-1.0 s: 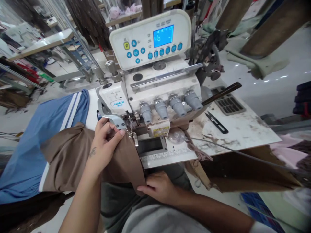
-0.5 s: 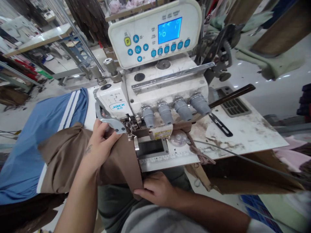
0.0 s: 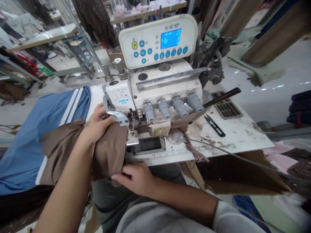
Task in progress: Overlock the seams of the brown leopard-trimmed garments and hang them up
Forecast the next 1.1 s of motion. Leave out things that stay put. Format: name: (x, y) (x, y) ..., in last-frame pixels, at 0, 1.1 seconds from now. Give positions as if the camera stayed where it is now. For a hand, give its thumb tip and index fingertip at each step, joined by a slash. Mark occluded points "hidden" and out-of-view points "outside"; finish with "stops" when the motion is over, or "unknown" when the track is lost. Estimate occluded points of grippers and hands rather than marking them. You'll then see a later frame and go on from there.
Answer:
brown leopard-trimmed garment: (78, 154) (74, 161)
left hand: (118, 115)/(116, 113) (133, 152)/(135, 138)
right hand: (113, 177)/(128, 182) (136, 188)/(147, 192)

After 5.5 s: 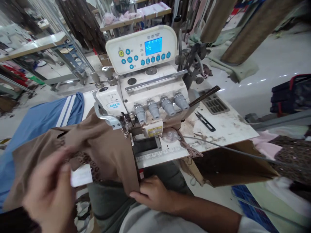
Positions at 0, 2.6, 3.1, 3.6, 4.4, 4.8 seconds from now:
brown leopard-trimmed garment: (85, 152) (80, 168) (100, 200) outside (115, 206) (122, 190)
right hand: (130, 194)/(142, 198) (130, 155)/(134, 157) unknown

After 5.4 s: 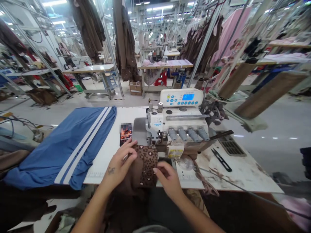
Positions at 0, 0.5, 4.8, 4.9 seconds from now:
brown leopard-trimmed garment: (134, 184) (140, 182) (126, 153) (120, 141)
left hand: (133, 154)/(135, 156) (146, 153)/(149, 153) unknown
right hand: (155, 168)/(156, 172) (148, 172)/(149, 178) (154, 168)/(158, 181) (152, 180)/(155, 189)

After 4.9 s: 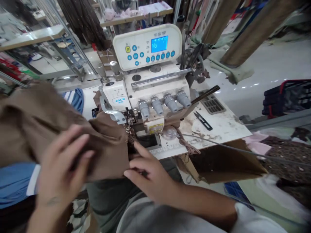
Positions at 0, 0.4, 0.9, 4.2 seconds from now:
brown leopard-trimmed garment: (68, 139) (96, 144) (97, 143) (97, 141)
right hand: (126, 171)/(133, 177) (127, 166)/(132, 166) (129, 166)/(138, 170) (132, 181)/(142, 188)

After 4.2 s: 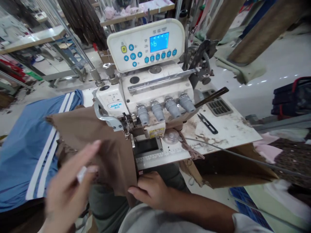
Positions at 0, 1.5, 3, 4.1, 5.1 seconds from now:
brown leopard-trimmed garment: (95, 146) hidden (93, 218) (104, 192) (111, 179)
right hand: (130, 191)/(141, 196) (131, 153)/(129, 159) unknown

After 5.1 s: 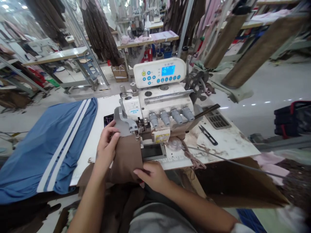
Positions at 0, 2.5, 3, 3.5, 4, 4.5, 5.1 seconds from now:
brown leopard-trimmed garment: (121, 175) (111, 183) (93, 173) (89, 159) (88, 153) (90, 155) (95, 154)
right hand: (134, 170)/(148, 178) (137, 170)/(148, 180) (135, 171)/(148, 179) (140, 178)/(150, 182) (134, 157)/(145, 168) (138, 162)/(149, 172) (137, 166)/(149, 176)

